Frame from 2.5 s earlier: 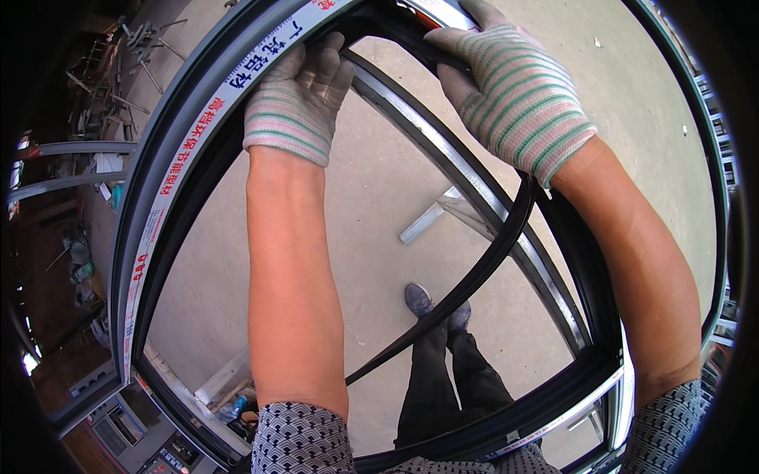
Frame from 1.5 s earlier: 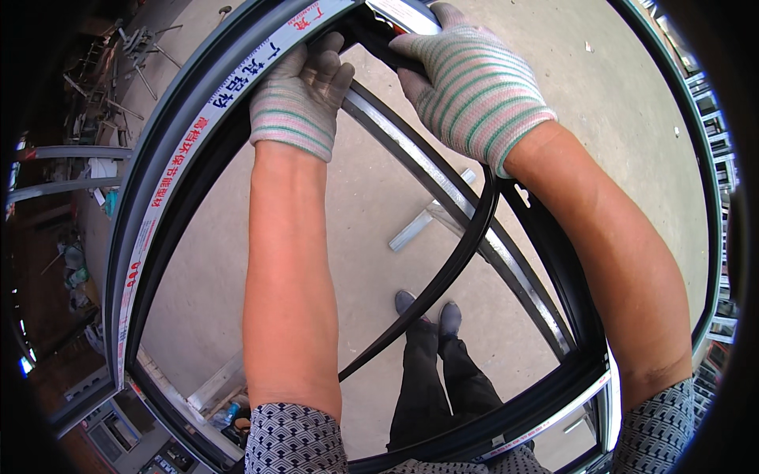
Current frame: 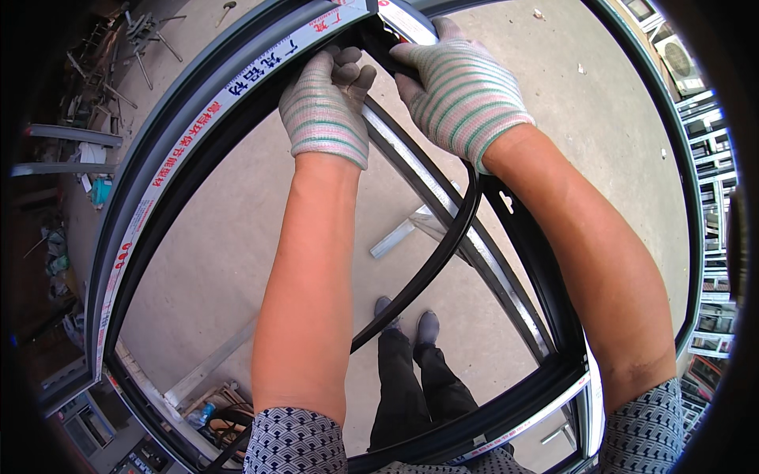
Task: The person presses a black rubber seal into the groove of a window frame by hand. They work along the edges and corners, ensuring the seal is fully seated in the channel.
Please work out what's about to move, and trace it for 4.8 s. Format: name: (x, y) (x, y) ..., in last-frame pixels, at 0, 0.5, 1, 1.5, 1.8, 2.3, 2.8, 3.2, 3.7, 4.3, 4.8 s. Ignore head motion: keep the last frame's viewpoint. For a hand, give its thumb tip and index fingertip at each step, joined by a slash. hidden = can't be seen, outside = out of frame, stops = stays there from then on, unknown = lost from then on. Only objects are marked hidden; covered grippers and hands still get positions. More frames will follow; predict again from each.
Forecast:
black rubber seal strip: (454, 237) (456, 240) (461, 240) (423, 217) (437, 245) (459, 247) (459, 245) (454, 248) (454, 246) (446, 246) (444, 245)
left hand: (329, 48)/(342, 47) (347, 50)/(355, 52) (382, 40)/(380, 49) (375, 37)/(379, 53) (373, 38)/(381, 55) (383, 47)/(394, 59) (379, 49)/(389, 53) (365, 39)/(375, 44) (344, 30)/(360, 30) (354, 32)/(361, 32) (334, 33)/(345, 27)
right hand: (412, 74)/(403, 51) (414, 73)/(407, 49) (414, 73)/(410, 52) (422, 97)/(432, 74) (463, 154)/(475, 139) (470, 126)/(486, 75) (473, 131)/(479, 90) (470, 132)/(478, 69) (470, 132)/(480, 67) (465, 132)/(468, 79) (465, 134)/(465, 107)

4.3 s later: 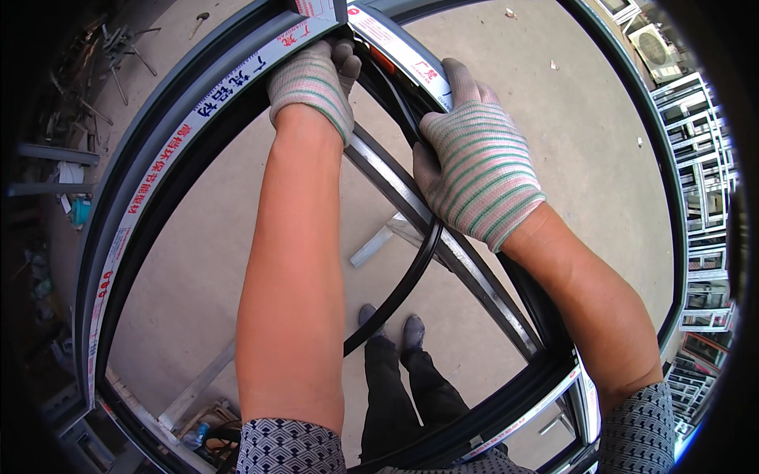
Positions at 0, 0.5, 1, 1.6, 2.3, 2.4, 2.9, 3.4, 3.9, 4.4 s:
black rubber seal strip: (425, 254) (423, 253) (425, 254) (426, 249) (427, 251) (429, 249) (427, 251) (420, 249) (419, 243) (422, 239)
left hand: (325, 42)/(332, 42) (304, 44)/(316, 38) (275, 35)/(295, 31) (282, 39)/(305, 36) (348, 50)/(353, 55) (359, 48)/(364, 54) (403, 75)/(401, 88) (412, 82)/(407, 93) stops
right hand: (438, 139)/(440, 86) (438, 141)/(438, 113) (439, 139)/(442, 100) (440, 136)/(440, 76) (439, 136)/(440, 87) (441, 137)/(442, 94) (440, 135)/(446, 95) (434, 131)/(447, 117) (435, 118)/(451, 76) (435, 127)/(455, 71)

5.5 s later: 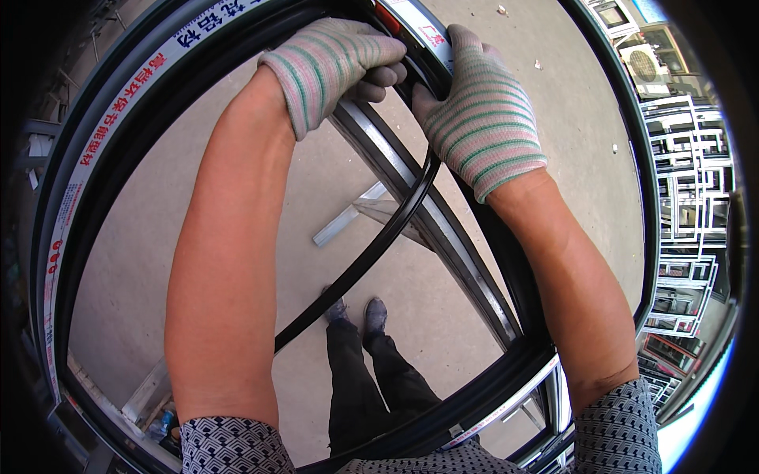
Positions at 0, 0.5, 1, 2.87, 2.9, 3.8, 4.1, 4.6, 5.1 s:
black rubber seal strip: (410, 205) (412, 204) (414, 203) (422, 203) (422, 203) (427, 197) (429, 194) (428, 191) (432, 186)
left hand: (416, 49)/(402, 59) (414, 50)/(403, 60) (416, 49)/(404, 58) (389, 15)/(389, 27) (390, 15)/(389, 27) (389, 16)/(393, 26) (391, 15)/(395, 24) (384, 8)/(388, 21) (367, 7)/(381, 16)
right hand: (425, 85)/(458, 37) (420, 85)/(455, 42) (422, 83)/(454, 45) (423, 80)/(459, 45) (423, 80)/(459, 45) (407, 61)/(454, 54) (403, 55)/(450, 43) (394, 48)/(440, 29) (380, 45)/(429, 24)

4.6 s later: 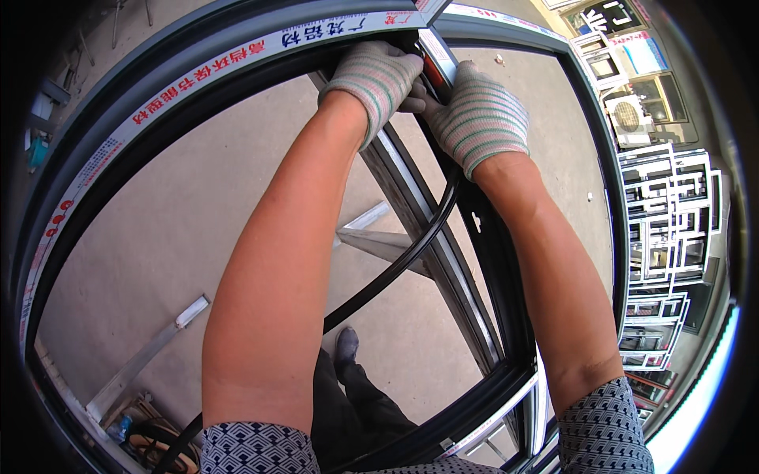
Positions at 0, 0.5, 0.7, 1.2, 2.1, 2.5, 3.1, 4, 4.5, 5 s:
black rubber seal strip: (433, 225) (436, 221) (436, 219) (438, 217) (441, 217) (443, 217) (437, 216) (432, 207) (429, 225) (430, 223)
left hand: (424, 57)/(423, 69) (408, 53)/(416, 63) (397, 46)/(406, 55) (381, 40)/(390, 43) (379, 43)/(388, 42) (376, 43)/(381, 42) (381, 42)/(385, 43) (407, 47)/(395, 60) (400, 46)/(401, 69) (393, 44)/(388, 61)
right hand: (423, 95)/(462, 84) (412, 89)/(454, 77) (418, 85)/(451, 74) (405, 65)/(445, 60) (386, 49)/(415, 42) (375, 42)/(403, 38) (387, 49)/(425, 51) (422, 233)/(457, 228) (436, 198)/(446, 216) (440, 204)/(449, 222)

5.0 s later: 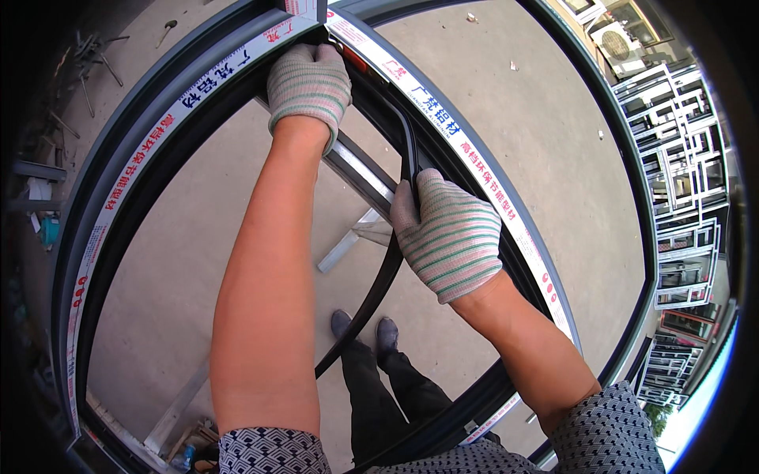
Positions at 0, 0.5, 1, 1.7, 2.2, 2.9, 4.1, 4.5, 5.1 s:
black rubber seal strip: (407, 207) (437, 265) (435, 257) (433, 260) (433, 263) (427, 262) (426, 273) stops
left hand: (322, 42)/(327, 59) (325, 43)/(329, 60) (315, 42)/(323, 58) (313, 43)/(324, 57) (317, 42)/(328, 60) (386, 90)/(392, 113) (391, 90)/(390, 107) (393, 99)/(395, 119) (399, 106)/(404, 125)
right hand: (407, 187)/(423, 202) (451, 155)/(458, 148) (452, 148)/(463, 110) (455, 150)/(467, 117) (449, 159)/(446, 131) (439, 143)/(455, 118) (452, 179)/(451, 156) (456, 167)/(452, 142) (442, 163)/(463, 110)

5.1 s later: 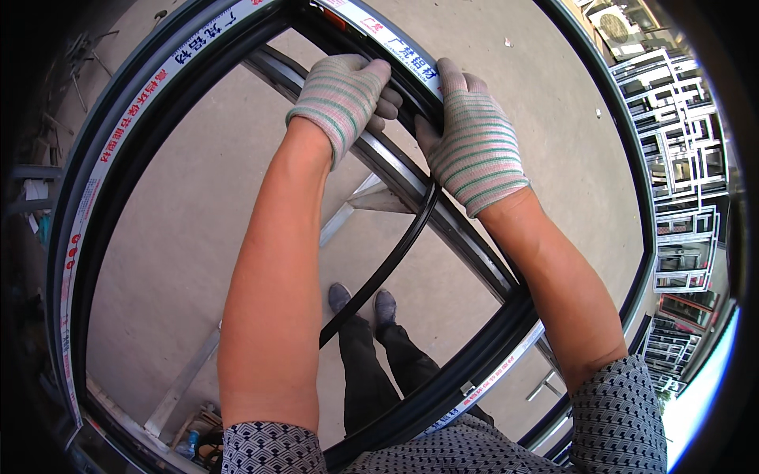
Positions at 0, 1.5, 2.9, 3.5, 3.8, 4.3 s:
black rubber seal strip: (416, 225) (415, 202) (399, 218) (475, 268) (479, 267) (482, 264)
left hand: (385, 64)/(391, 83) (336, 39)/(362, 61) (358, 305)/(348, 289) (459, 310)/(449, 299) (465, 305)/(455, 293) (470, 301)/(460, 296)
right hand: (429, 117)/(448, 66) (398, 90)/(430, 65) (393, 85)/(421, 61) (455, 165)/(487, 111) (455, 165)/(481, 112) (452, 161)/(476, 122)

